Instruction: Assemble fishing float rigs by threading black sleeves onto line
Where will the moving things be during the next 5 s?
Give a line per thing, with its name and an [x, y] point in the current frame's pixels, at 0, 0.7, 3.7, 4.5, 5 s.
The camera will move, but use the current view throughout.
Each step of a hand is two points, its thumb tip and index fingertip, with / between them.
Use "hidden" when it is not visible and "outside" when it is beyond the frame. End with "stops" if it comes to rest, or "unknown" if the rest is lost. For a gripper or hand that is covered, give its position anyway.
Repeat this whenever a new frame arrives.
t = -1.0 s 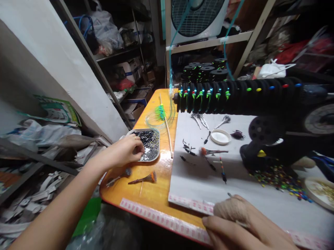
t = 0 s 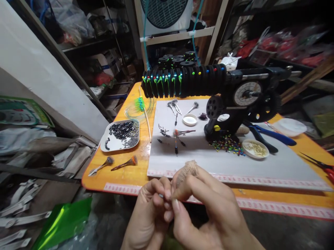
small metal swivel: [162, 197] [162, 201] [214, 206] [189, 204] [191, 206]
left hand: [159, 193]/[161, 197] [160, 197]/[161, 201] [202, 208]/[185, 180] [193, 209]/[179, 180] [194, 210]/[178, 179]
right hand: [180, 198]/[177, 212] [181, 205]/[180, 224] [214, 204]/[220, 196] [190, 199]/[191, 202] [189, 207]/[194, 210]

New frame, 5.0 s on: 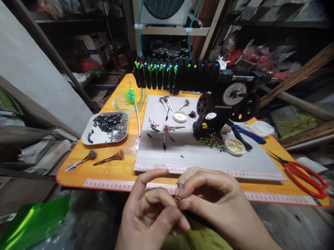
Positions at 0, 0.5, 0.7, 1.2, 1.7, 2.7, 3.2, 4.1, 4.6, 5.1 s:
line rig with black sleeve: [164, 146] [165, 143] [163, 141] [177, 148] [175, 150] [175, 144] [184, 144] [170, 134] [168, 141] [165, 147]
small metal swivel: [177, 198] [176, 204] [175, 201] [182, 191] [188, 182] hidden hidden hidden [176, 142] [176, 154]
left hand: [180, 202]/[166, 172] [174, 203]/[161, 192] [178, 202]/[177, 195] [172, 180]/[185, 182] [182, 181]/[177, 167] [172, 176]/[199, 164] [161, 170]/[171, 152] [181, 154]/[198, 148] [164, 146]/[174, 146] [165, 153]/[172, 158]
right hand: [175, 200]/[180, 202] [178, 202]/[172, 206] [183, 196]/[178, 208] [200, 188]/[198, 198] [188, 176]/[195, 175] [187, 165]/[192, 167] [199, 172]/[199, 170] [202, 147]/[213, 141] [192, 42]/[184, 38] [162, 75]/[172, 60]

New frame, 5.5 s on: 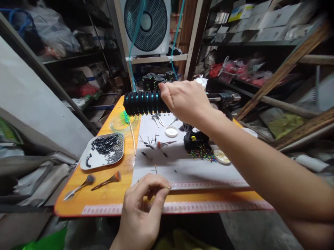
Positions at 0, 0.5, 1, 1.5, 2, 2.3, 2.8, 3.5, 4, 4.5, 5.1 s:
line rig with black sleeve: [157, 174] [155, 175] [157, 174] [162, 170] [164, 173] [170, 185] [183, 185] [160, 173] [160, 171] [160, 172] [165, 184]
left hand: [162, 187]/[168, 193] [162, 190]/[169, 192] [165, 190]/[173, 192] [170, 181]/[174, 188] [172, 183]/[176, 187] [179, 194]/[182, 175] [176, 186]/[182, 190] [173, 185]/[181, 187] [175, 187]/[180, 188] [170, 180]/[173, 184] [172, 183]/[173, 187]
right hand: [157, 86]/[165, 96] [183, 173]/[172, 163] [187, 181]/[182, 184] [194, 185]/[185, 184] [192, 184]/[187, 184] [194, 186]/[189, 187] [198, 187]/[194, 187] [185, 189]/[180, 190] [187, 186]/[176, 183] [181, 181]/[176, 179] [179, 194]/[175, 200]

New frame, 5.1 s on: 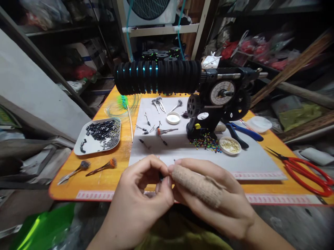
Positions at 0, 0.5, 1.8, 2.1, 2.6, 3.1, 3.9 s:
line rig with black sleeve: [161, 176] [150, 153] [164, 178] [164, 174] [163, 175] [163, 174] [149, 165]
small metal swivel: hidden hidden [164, 181] [165, 174] [165, 176] [166, 177] hidden
left hand: [169, 175]/[171, 179] [165, 176]/[174, 173] [166, 171]/[161, 180] [164, 170]/[163, 175] [163, 175]/[163, 178] [165, 177]/[166, 180] [169, 185]/[178, 185]
right hand: [177, 189]/[172, 194] [178, 171]/[173, 174] [171, 176]/[165, 174] [169, 180]/[171, 171] [172, 180]/[177, 180] [173, 184]/[166, 180] [179, 183]/[176, 188]

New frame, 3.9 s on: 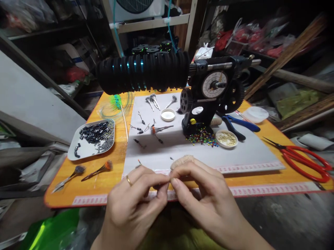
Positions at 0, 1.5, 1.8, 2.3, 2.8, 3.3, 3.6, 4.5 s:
line rig with black sleeve: [142, 166] [146, 169] [152, 168] [141, 168] [164, 165] [175, 158] stops
left hand: [164, 185]/[172, 184] [159, 186]/[162, 190] [164, 186]/[158, 194] [160, 188]/[168, 188] [156, 175]/[162, 177] [162, 173]/[167, 175] [163, 174]/[167, 175] [170, 173]/[176, 176]
right hand: [173, 182]/[170, 188] [172, 187]/[174, 192] [175, 190]/[160, 189] [179, 185]/[179, 191] [184, 174]/[180, 177] [186, 171]/[183, 173] stops

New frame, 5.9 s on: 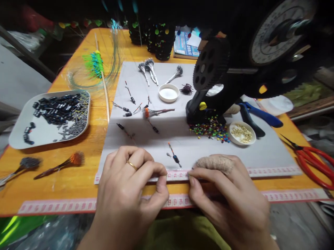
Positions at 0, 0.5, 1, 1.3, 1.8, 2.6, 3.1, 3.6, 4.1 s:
red-handled scissors: [312, 160] [312, 160] [312, 160] [312, 160] [312, 160] [312, 160] [312, 160] outside outside
line rig with black sleeve: [176, 159] [184, 160] [185, 159] [186, 158] [186, 166] [183, 223] [179, 209] [172, 212] [155, 215]
left hand: [156, 172]/[161, 178] [155, 172]/[162, 176] [155, 171]/[162, 175] [157, 170]/[161, 176] [158, 199]/[172, 211] outside/[217, 245] [218, 222]/[204, 217] [216, 230]/[206, 227] [186, 230]/[189, 232]
right hand: [197, 171]/[191, 177] [203, 172]/[199, 176] [202, 172]/[199, 176] [200, 171]/[198, 175] [213, 192]/[211, 199] unknown

